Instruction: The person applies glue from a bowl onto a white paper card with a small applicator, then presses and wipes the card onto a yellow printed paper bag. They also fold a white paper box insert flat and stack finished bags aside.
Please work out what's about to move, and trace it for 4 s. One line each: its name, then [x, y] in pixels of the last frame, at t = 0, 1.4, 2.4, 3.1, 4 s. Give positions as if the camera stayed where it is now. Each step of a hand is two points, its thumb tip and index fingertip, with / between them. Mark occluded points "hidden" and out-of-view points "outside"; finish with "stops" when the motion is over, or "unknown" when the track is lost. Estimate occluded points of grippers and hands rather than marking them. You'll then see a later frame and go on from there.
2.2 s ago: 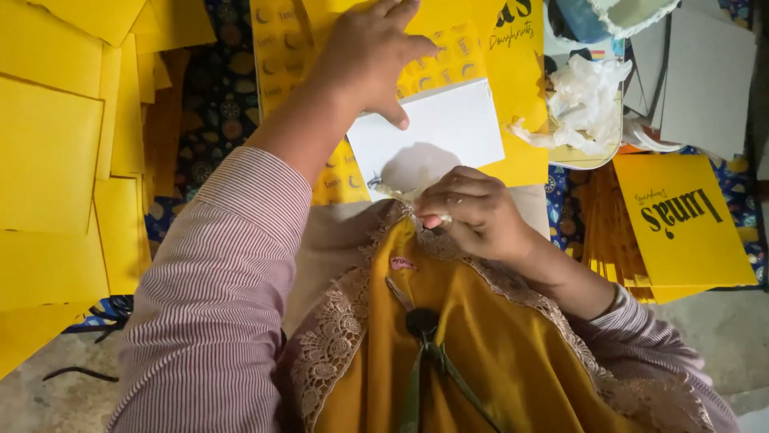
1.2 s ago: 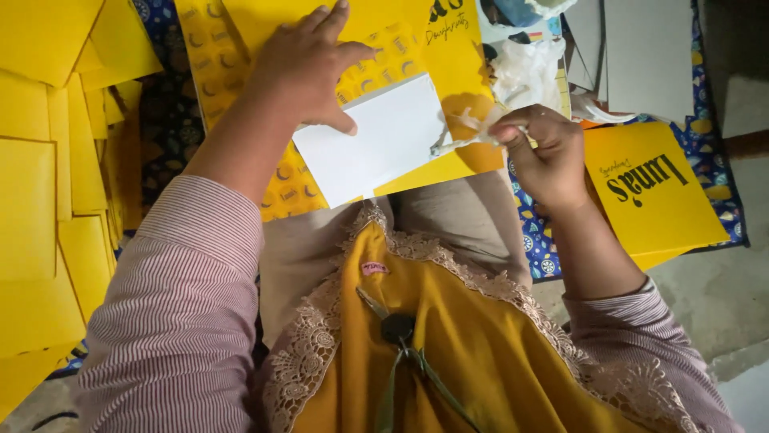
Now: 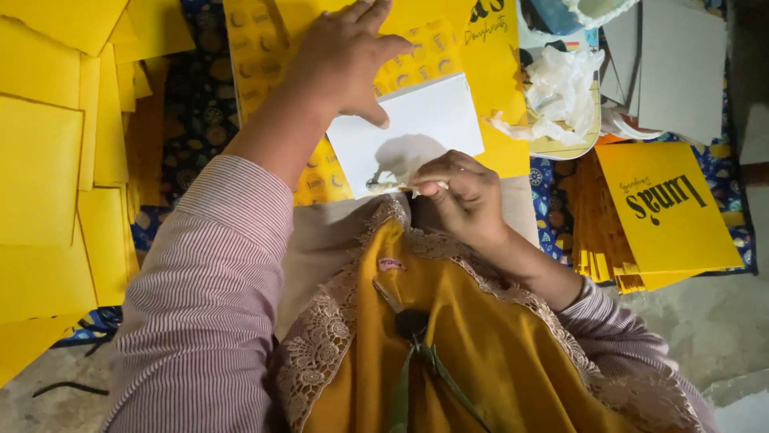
small glue applicator stick: [399, 186] [379, 198] [431, 142] [492, 88] [492, 120]
right hand: [417, 187]/[413, 183] [392, 196]/[397, 200] [483, 152]/[475, 161] [521, 72]/[521, 83] [523, 90]/[516, 101]

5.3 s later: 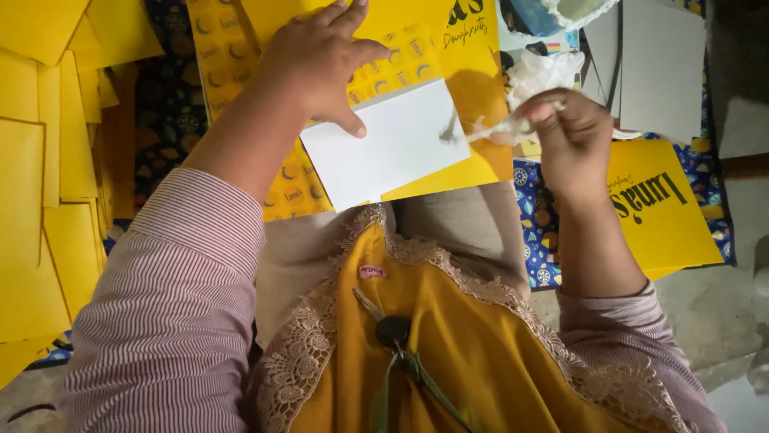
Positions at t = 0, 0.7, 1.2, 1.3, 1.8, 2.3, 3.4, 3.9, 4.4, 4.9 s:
small glue applicator stick: [493, 131] [481, 127] [478, 155] [461, 163] [375, 205] [337, 160] [620, 53] stops
yellow paper bag with white inner flap: [358, 63] [358, 63] [358, 63] [358, 63] [358, 63] [358, 63] [343, 50] [325, 22] [333, 22] [337, 19]
small white tissue wad: hidden hidden hidden hidden hidden hidden hidden hidden [396, 115] [378, 82]
left hand: [351, 139]/[386, 42] [352, 138]/[386, 41] [355, 138]/[386, 46] [355, 140]/[388, 47] [357, 139]/[386, 46] [343, 120]/[389, 48] [335, 39]/outside [342, 56]/outside outside [338, 110]/outside
right hand: [533, 107]/[522, 113] [518, 108]/[514, 116] [520, 140]/[518, 148] [496, 152]/[494, 158] [398, 208]/[394, 201] [375, 172]/[365, 168] [411, 245]/[409, 213] [374, 212]/[374, 145] [362, 211]/[370, 139] [340, 183]/[351, 101]

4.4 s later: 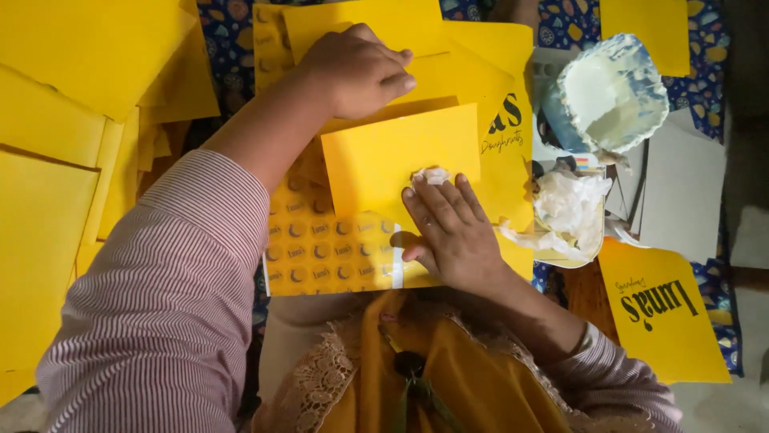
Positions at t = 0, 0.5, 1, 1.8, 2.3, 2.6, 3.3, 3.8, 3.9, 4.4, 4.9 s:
small white tissue wad: [430, 177] [419, 150] [425, 104] [438, 108] [444, 113] [456, 124] [548, 171] [548, 171] [548, 171] [441, 172] [421, 192]
large crumpled white tissue: [570, 210] [570, 210] [570, 210] [570, 210] [570, 210] [570, 210] [570, 198] [593, 202] [554, 227] [570, 201] [570, 201]
left hand: [408, 84]/[400, 71] [380, 169]/[410, 78] [365, 169]/[404, 73] [400, 171]/[373, 119] [396, 182]/[376, 122] [397, 180]/[377, 123] [390, 176]/[381, 123] [392, 182]/[381, 123] [391, 181]/[380, 123] stops
right hand: [395, 252]/[409, 192] [381, 225]/[399, 162] [393, 176]/[406, 114] [399, 174]/[415, 117] [418, 176]/[428, 124] [447, 169]/[438, 137] [559, 194]/[562, 178] [611, 183]/[606, 174] [556, 178]/[560, 167] [446, 167]/[450, 160] [426, 190]/[426, 186]

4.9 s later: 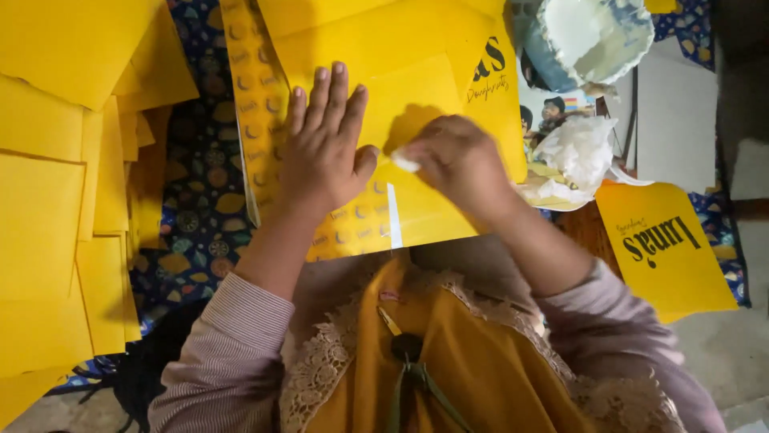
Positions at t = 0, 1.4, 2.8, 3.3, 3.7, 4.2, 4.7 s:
small white tissue wad: [405, 161] [542, 114] stops
large crumpled white tissue: [574, 156] [571, 142] [389, 171] [469, 134] [351, 113] [436, 82] [334, 110]
left hand: [371, 147]/[355, 86] [369, 148]/[359, 89] [341, 140]/[357, 105] [339, 139]/[352, 92] [347, 154]/[318, 68] [353, 151]/[304, 60] [334, 171]/[274, 40]
right hand: [413, 158]/[413, 153] [544, 129]/[539, 121] [374, 223]/[380, 174] [455, 169]/[466, 128] [342, 200]/[357, 132] [405, 151]/[434, 104] [335, 193]/[371, 156]

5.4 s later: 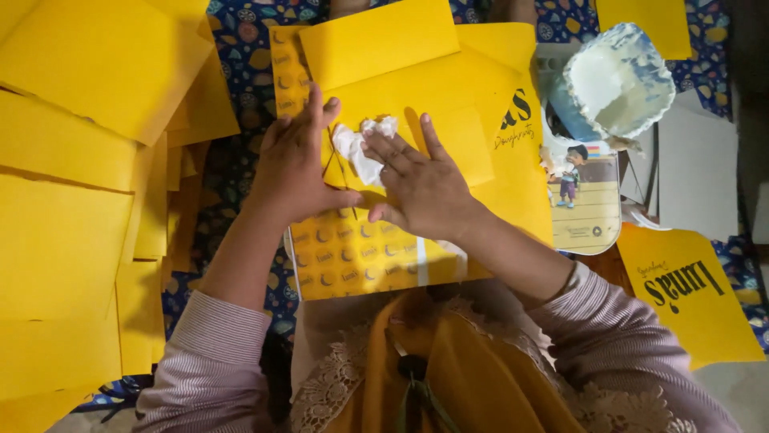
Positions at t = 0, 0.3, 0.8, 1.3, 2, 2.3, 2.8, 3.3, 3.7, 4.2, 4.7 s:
yellow paper bag with white inner flap: [396, 102] [396, 102] [396, 102] [396, 102] [396, 102] [396, 102] [396, 102] [393, 95] [392, 101] [338, 102] [17, 129]
large crumpled white tissue: [363, 148] [350, 159] [366, 206] [433, 122] [459, 134] [444, 91] [338, 139] [475, 80] [506, 104] [456, 127] [471, 143]
left hand: [358, 199]/[314, 85] [354, 193]/[318, 89] [345, 177]/[320, 89] [361, 187]/[318, 87] [361, 185]/[320, 85] [354, 180]/[308, 81] [334, 125]/[301, 84] [373, 188]/[303, 85] [355, 171]/[303, 94] [284, 187]/[244, 138] [12, 175]/outside
right hand: [364, 217]/[383, 166] [349, 228]/[354, 167] [363, 272]/[370, 211] [414, 180]/[436, 158] [427, 188]/[459, 141] [408, 148]/[444, 110] [329, 203]/[341, 178] [430, 145]/[460, 102] [486, 139]/[500, 114] [485, 146]/[482, 119] [515, 150]/[533, 112]

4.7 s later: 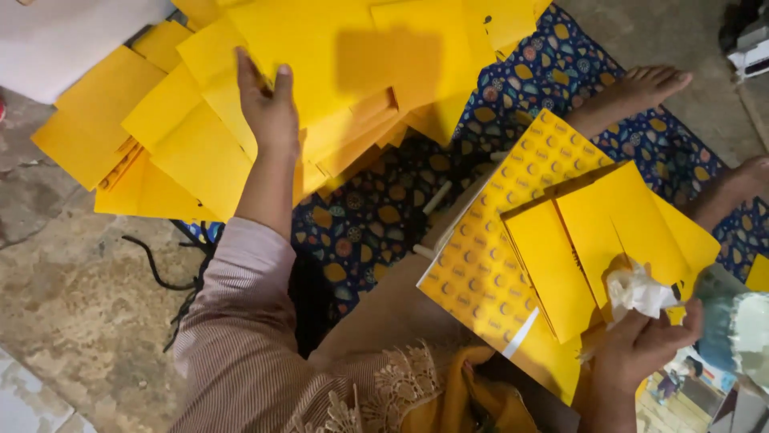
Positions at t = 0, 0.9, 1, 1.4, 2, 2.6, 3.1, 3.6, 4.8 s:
yellow paper bag with white inner flap: [310, 51] [419, 33] stops
large crumpled white tissue: [637, 292] [657, 370] [661, 382] [684, 380] [728, 399] [693, 377] stops
small stack of folded yellow paper bags: [595, 247] [595, 247] [595, 247] [595, 247] [566, 221] [581, 223] [678, 192] [545, 232] [538, 253]
left hand: [288, 75]/[238, 54] [616, 341]/[655, 326] [625, 344]/[653, 341] [636, 369]/[652, 350] [518, 251]/[536, 229] [523, 246]/[539, 230] [585, 151]/[608, 151] [484, 157]/[504, 146] [474, 291]/[471, 271]
right hand: [644, 321]/[689, 304] [695, 406]/[649, 310] [695, 403]/[645, 328] outside [642, 395]/[681, 389] [601, 222]/[651, 194] outside [635, 279]/[634, 258] [569, 344]/[565, 320]

